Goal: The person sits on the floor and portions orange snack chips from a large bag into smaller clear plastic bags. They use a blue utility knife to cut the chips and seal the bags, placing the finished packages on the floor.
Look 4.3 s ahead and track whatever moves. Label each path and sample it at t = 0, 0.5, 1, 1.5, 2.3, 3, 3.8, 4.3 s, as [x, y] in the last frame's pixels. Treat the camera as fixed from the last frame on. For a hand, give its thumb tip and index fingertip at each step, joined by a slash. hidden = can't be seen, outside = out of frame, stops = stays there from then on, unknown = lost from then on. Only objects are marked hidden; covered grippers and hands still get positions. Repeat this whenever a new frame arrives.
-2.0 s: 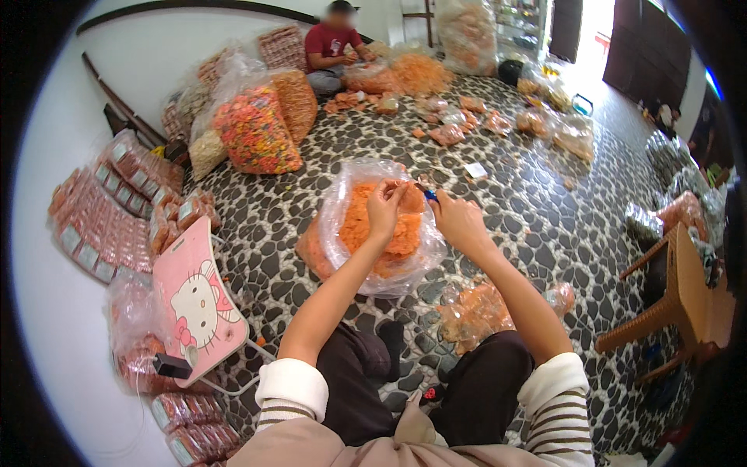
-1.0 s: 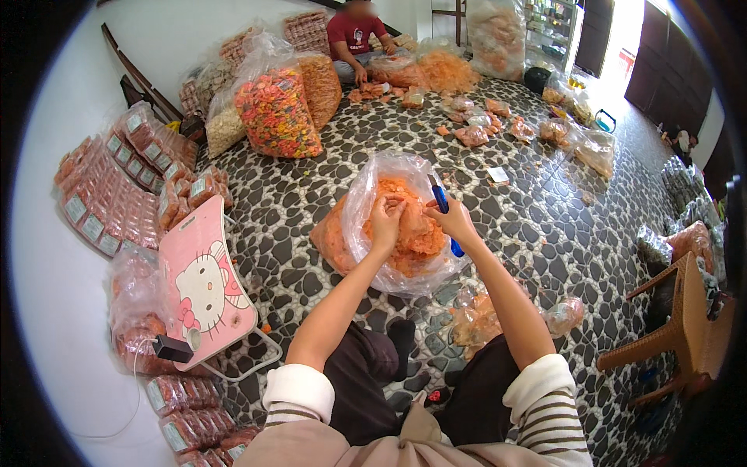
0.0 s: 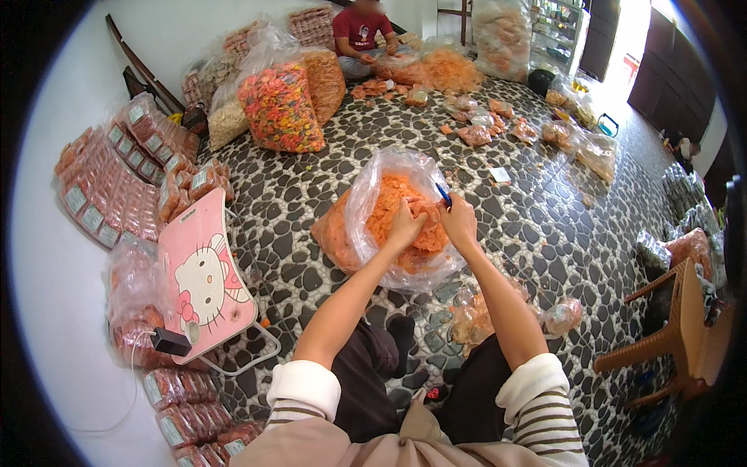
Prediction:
left hand: [425, 211]/[413, 198] [417, 207]/[409, 206] [423, 212]/[422, 202] [402, 197]/[404, 201] [417, 202]/[413, 201] [409, 198]/[407, 198] stops
right hand: [438, 206]/[446, 206] [426, 213]/[436, 210] [436, 208]/[441, 208] [419, 208]/[423, 193] [428, 198]/[432, 196] [424, 197]/[428, 197] [422, 205]/[429, 201] [426, 205]/[434, 202]

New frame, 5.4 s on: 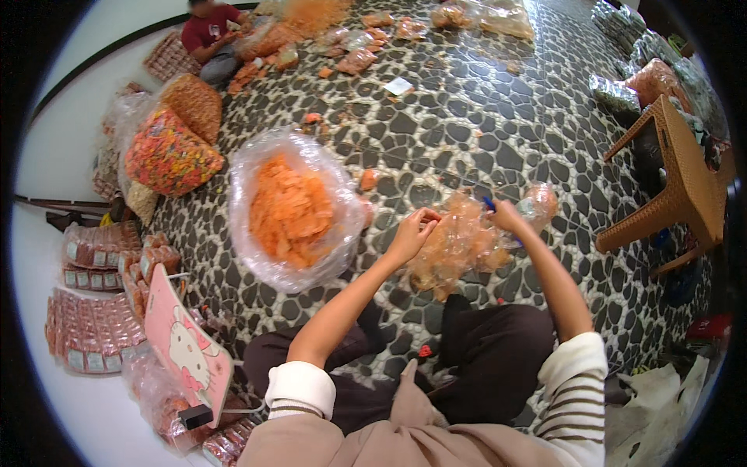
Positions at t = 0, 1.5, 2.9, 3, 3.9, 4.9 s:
blue utility knife: [493, 209] [423, 130] [307, 184] [307, 183] [328, 171] [349, 180]
small clear packet of orange chips: [369, 179] [394, 142] [309, 184] [309, 181] [323, 183] [327, 178]
left hand: [434, 222]/[434, 217] [380, 133]/[380, 132] [287, 178]/[289, 180] [286, 177]/[287, 180] [315, 183]/[303, 177] [308, 184]/[297, 179]
right hand: [481, 216]/[487, 208] [400, 130]/[404, 131] [310, 193]/[322, 185] [310, 192]/[323, 185] [325, 184]/[334, 178] [326, 181]/[339, 179]

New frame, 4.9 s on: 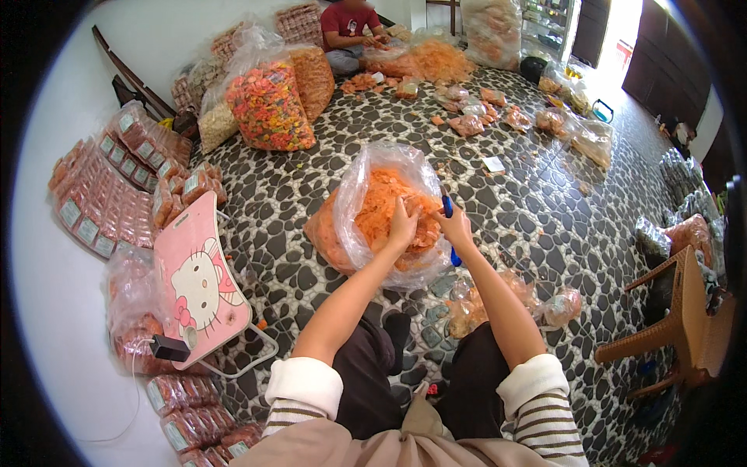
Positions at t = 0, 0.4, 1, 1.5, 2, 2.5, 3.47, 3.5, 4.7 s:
blue utility knife: [451, 219] [445, 217] [442, 229] [426, 202] [435, 204] [442, 210] [548, 276] [557, 281] [535, 358]
small clear packet of orange chips: [425, 209] [424, 210] [419, 215] [407, 208] [406, 200] [411, 202] [510, 245] [515, 247] hidden
bunch of empty clear wrappers: [481, 301] [481, 301] [481, 301] [481, 301] [481, 301] [481, 301] [481, 301] [481, 301] [495, 313]
left hand: [422, 205]/[412, 196] [421, 208]/[409, 194] [409, 203]/[406, 196] [396, 192]/[397, 195] [399, 197]/[393, 190] [398, 198]/[393, 194] [494, 241]/[488, 227] [501, 245]/[495, 233] [517, 302]/[519, 276]
right hand: [434, 211]/[442, 214] [432, 210]/[439, 208] [430, 215]/[432, 213] [412, 210]/[422, 201] [418, 197]/[423, 195] [424, 196]/[427, 197] [541, 262]/[542, 252] [550, 266]/[551, 257] [507, 327]/[522, 347]

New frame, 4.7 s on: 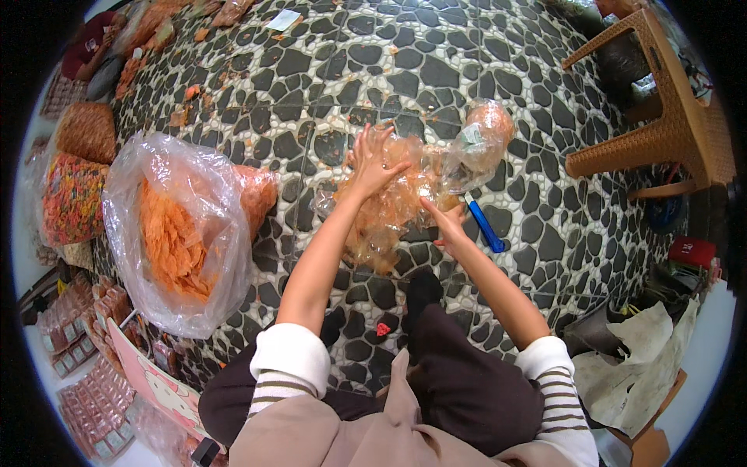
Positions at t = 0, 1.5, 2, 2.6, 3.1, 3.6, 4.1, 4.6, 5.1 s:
clear labelled bag stuffed with wrappers: [482, 140] [482, 140] [482, 140] [482, 140] [482, 140] [482, 140] [466, 128] [406, 137] [395, 133]
bunch of empty clear wrappers: [399, 187] [403, 174] [392, 183] [387, 190] [408, 176] [474, 200] [462, 187] [440, 153] [409, 143]
left hand: [410, 169]/[391, 132] [402, 183]/[399, 168] [376, 217]/[353, 178] [377, 194]/[373, 172] [392, 159]/[400, 150] [444, 160]/[438, 154] [454, 149]/[454, 149] [426, 143]/[429, 141] [394, 128]/[404, 123]
right hand: [420, 204]/[462, 205] [395, 176]/[400, 163] [431, 160]/[430, 146] [408, 192]/[393, 161] [404, 176]/[412, 153] [472, 192]/[477, 180] [463, 181]/[457, 167] [446, 131]/[447, 122] [421, 149]/[412, 121]

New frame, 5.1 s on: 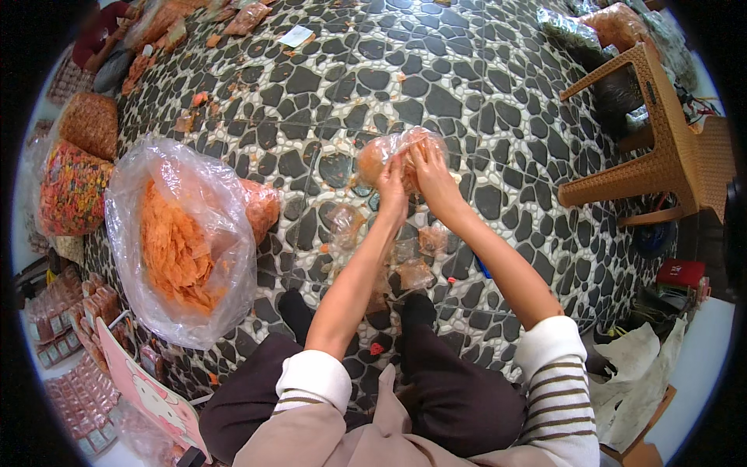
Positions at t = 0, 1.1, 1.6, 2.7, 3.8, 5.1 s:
clear labelled bag stuffed with wrappers: [399, 160] [408, 132] [401, 157] stops
bunch of empty clear wrappers: [394, 262] [394, 262] [394, 262] [339, 227] [343, 239] [384, 231]
left hand: [399, 156]/[409, 151] [406, 174]/[401, 173] [372, 235]/[364, 212] [333, 228]/[324, 217] [353, 245]/[348, 229] [364, 219]/[376, 216]
right hand: [424, 177]/[417, 150] [431, 158]/[437, 148] [420, 253]/[428, 206] [372, 221]/[360, 211] [401, 255]/[396, 242] [378, 235]/[384, 217]

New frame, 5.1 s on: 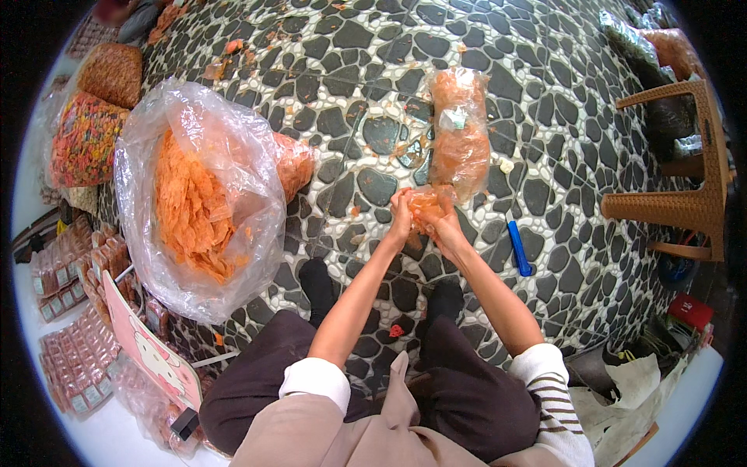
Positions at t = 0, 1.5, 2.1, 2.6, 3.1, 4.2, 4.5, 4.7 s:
clear labelled bag stuffed with wrappers: [460, 133] [425, 133] [443, 141] [423, 141] [389, 137] [429, 172] [423, 171] [423, 172]
bunch of empty clear wrappers: [425, 208] [471, 146] [454, 150] hidden hidden hidden hidden hidden
left hand: [405, 192]/[416, 190] [462, 135]/[470, 130] [450, 140]/[446, 129] [433, 136]/[429, 130] [430, 156]/[418, 159] [415, 152]/[409, 156] [413, 162]/[403, 166] [425, 162]/[402, 163]
right hand: [419, 212]/[427, 193] [481, 139]/[481, 133] [472, 155]/[468, 139] [455, 144]/[450, 130] [446, 178]/[450, 153] [443, 170]/[433, 144] [435, 153]/[433, 134] [436, 158]/[437, 145]

